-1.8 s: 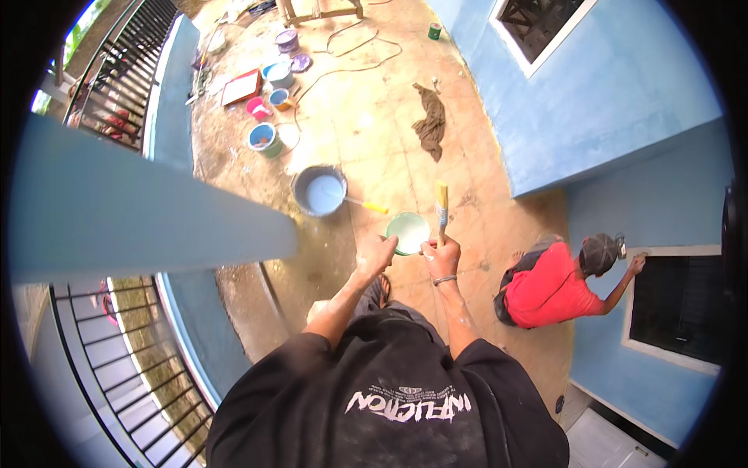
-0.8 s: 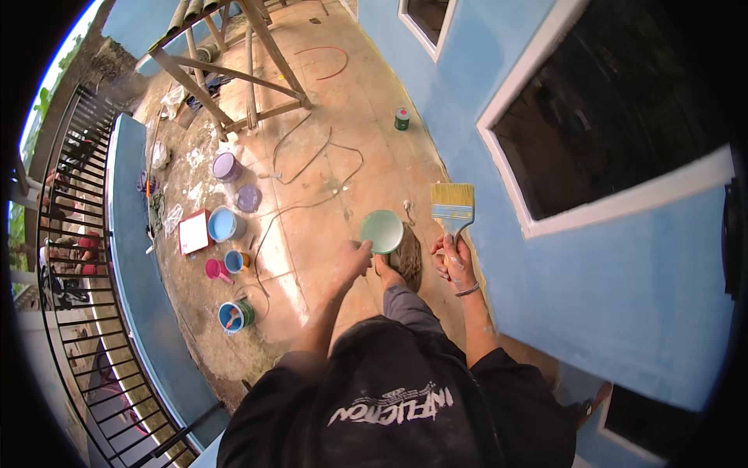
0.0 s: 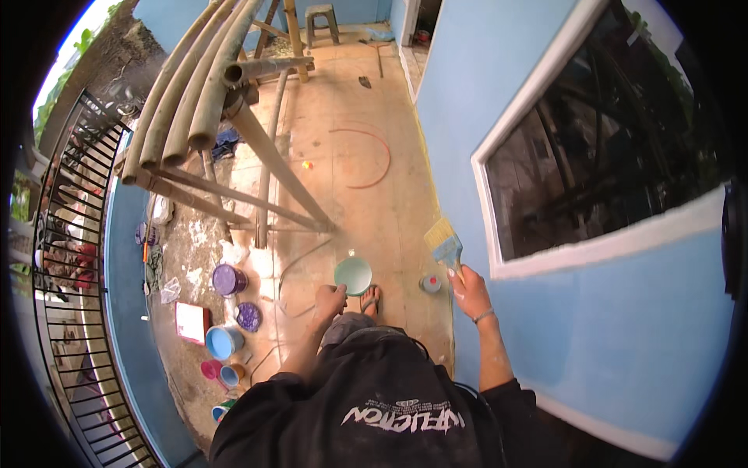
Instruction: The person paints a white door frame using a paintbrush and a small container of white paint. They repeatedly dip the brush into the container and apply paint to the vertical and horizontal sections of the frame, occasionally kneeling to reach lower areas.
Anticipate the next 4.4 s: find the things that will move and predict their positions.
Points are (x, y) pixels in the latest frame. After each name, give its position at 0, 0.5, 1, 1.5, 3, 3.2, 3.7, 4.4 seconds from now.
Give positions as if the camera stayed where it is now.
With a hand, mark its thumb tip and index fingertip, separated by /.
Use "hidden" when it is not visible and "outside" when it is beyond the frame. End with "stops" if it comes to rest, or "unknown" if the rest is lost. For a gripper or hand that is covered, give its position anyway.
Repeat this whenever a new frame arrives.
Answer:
small green paint container: (353, 276) (354, 92) (352, 27) (340, 5) outside outside outside (411, 38)
wide paintbrush with red-tipped handle: (448, 250) (437, 77) outside outside (404, 3) outside (409, 4) (409, 42)
left hand: (342, 276)/(345, 289) (343, 107)/(346, 118) (345, 42)/(346, 49) (332, 16)/(332, 19) outside outside outside (402, 42)/(398, 43)
right hand: (452, 269)/(457, 274) (443, 89)/(450, 99) outside outside (397, 3)/(397, 4) outside (404, 3)/(404, 6) (407, 39)/(406, 40)

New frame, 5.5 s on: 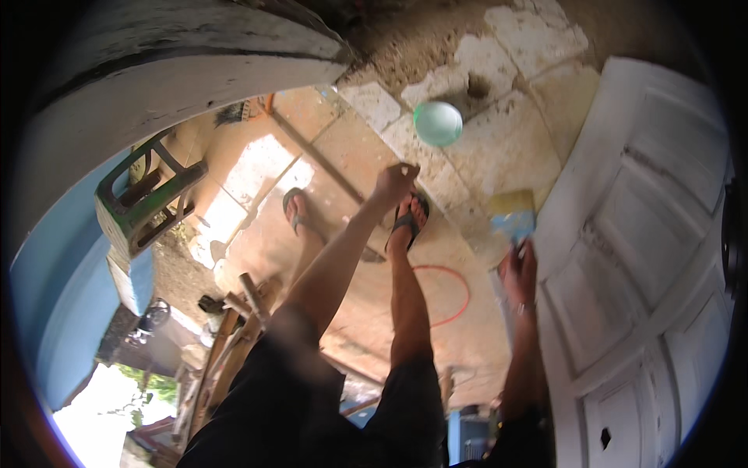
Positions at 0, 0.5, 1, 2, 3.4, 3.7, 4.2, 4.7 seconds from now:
small green paint container: (437, 124) (437, 124) (437, 124) (444, 102) (440, 98) (438, 97) (440, 92) (442, 88)
wide paintbrush with red-tipped handle: (514, 225) (466, 215) (467, 132) (486, 124) (458, 97) (472, 105) (492, 103) (481, 102)
left hand: (421, 164)/(416, 169) (421, 196)/(426, 185) (403, 254)/(404, 248) (455, 119)/(431, 80) (453, 116)/(427, 80) (453, 114)/(427, 79) (454, 108)/(428, 77) (456, 103)/(431, 73)
right hand: (513, 236)/(516, 238) (473, 234)/(477, 233) (497, 135)/(502, 131) (496, 122)/(501, 115) (454, 97)/(465, 88) (483, 107)/(491, 95) (512, 115)/(512, 103) (489, 116)/(505, 106)

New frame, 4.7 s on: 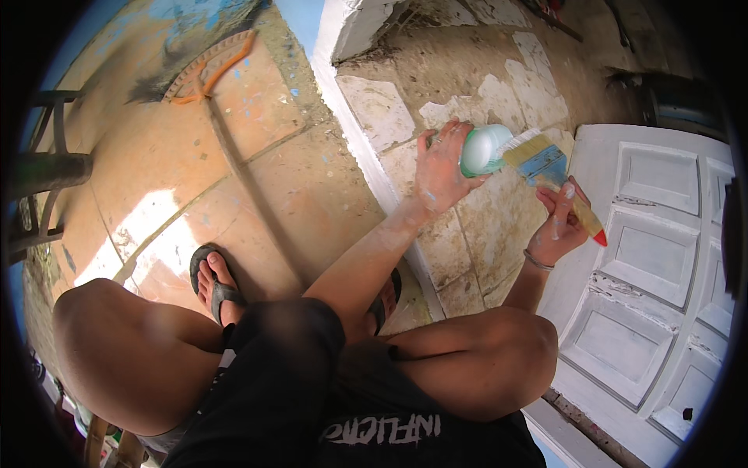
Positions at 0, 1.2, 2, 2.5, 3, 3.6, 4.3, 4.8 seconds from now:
wide paintbrush with red-tipped handle: (548, 171) (528, 173) (526, 171) (527, 171) (511, 165) hidden hidden hidden
left hand: (484, 175)/(472, 129) (481, 167)/(469, 123) (480, 171)/(469, 123) (481, 178)/(459, 115) (428, 171)/(428, 117) (264, 147)/(250, 121) (264, 134)/(251, 115) (258, 141)/(243, 123)
right hand: (569, 186)/(569, 179) (519, 195)/(534, 189) (523, 196)/(535, 187) (540, 201)/(539, 186) (522, 195)/(517, 184) unknown

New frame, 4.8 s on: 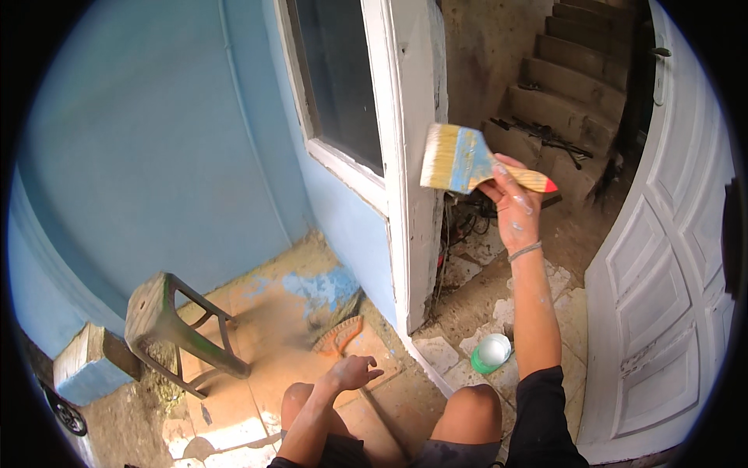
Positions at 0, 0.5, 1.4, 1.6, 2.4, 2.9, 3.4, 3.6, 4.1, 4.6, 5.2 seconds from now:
wide paintbrush with red-tipped handle: (476, 164) (473, 153) (471, 187) (470, 201) (465, 140) (450, 240) (433, 226) (450, 215) (465, 202) (462, 212) (489, 146)
right hand: (500, 162)/(495, 148) (494, 153)/(491, 140) (491, 195)/(492, 178) (488, 211)/(486, 194) (487, 153)/(486, 135) (465, 251)/(462, 239) (448, 242)/(445, 230) (465, 225)/(462, 211) (481, 207)/(479, 193) (480, 217)/(482, 203) (512, 164)/(511, 149)

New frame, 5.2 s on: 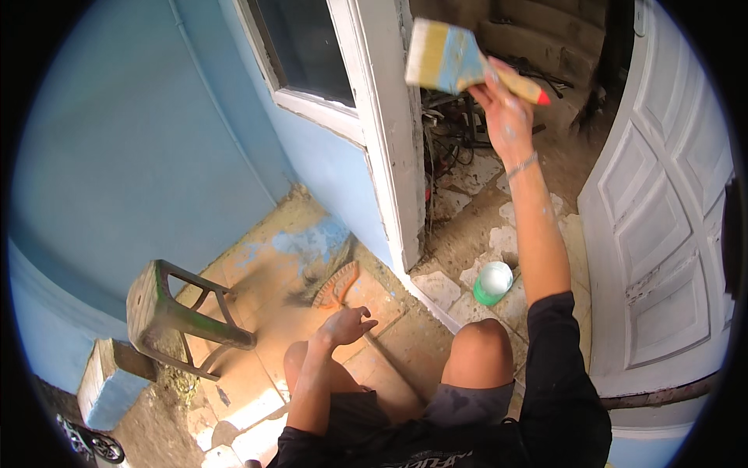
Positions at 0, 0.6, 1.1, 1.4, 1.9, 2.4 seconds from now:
wide paintbrush with red-tipped handle: (464, 63) (449, 125) (445, 151) (451, 74) (466, 84) (467, 106)
left hand: (375, 323)/(365, 314) (371, 328)/(363, 318) (373, 307)/(367, 296) (376, 301)/(369, 291) (371, 303)/(363, 293) (380, 306)/(372, 281)
right hand: (491, 78)/(488, 65) (466, 131)/(466, 119) (462, 157)/(462, 141) (486, 98)/(483, 80) (494, 106)/(492, 88) (496, 126)/(493, 111)

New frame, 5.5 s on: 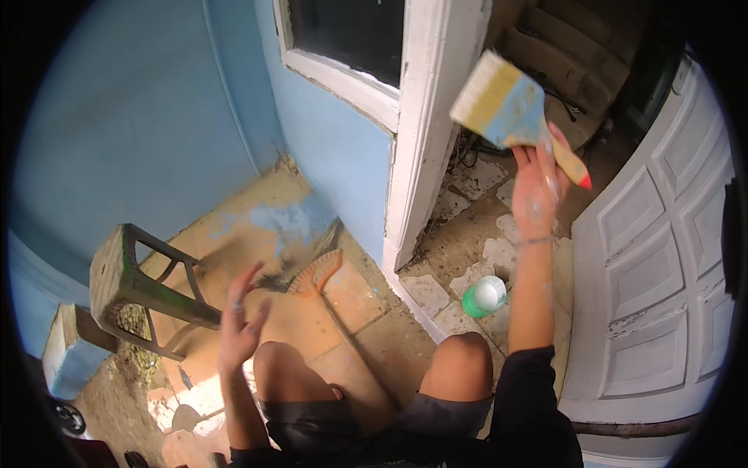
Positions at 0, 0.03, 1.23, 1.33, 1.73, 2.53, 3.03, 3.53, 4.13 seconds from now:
wide paintbrush with red-tipped handle: (518, 116) (518, 101) (481, 144) (487, 163) (466, 165) hidden hidden (549, 299) (509, 293)
left hand: (257, 306)/(247, 271) (275, 299)/(266, 264) (341, 288)/(339, 262) (342, 287)/(339, 262) (345, 288)/(344, 263) (356, 286)/(355, 266) (351, 290)/(349, 292) (477, 332)/(456, 296) (490, 311)/(467, 283)
right hand: (541, 151)/(543, 132) (541, 137)/(542, 116) (501, 152)/(501, 137) (508, 163)/(509, 147) (487, 173)/(489, 156) (468, 184)/(462, 171) (464, 215)/(460, 203) (562, 296)/(564, 292) (521, 288)/(525, 283)

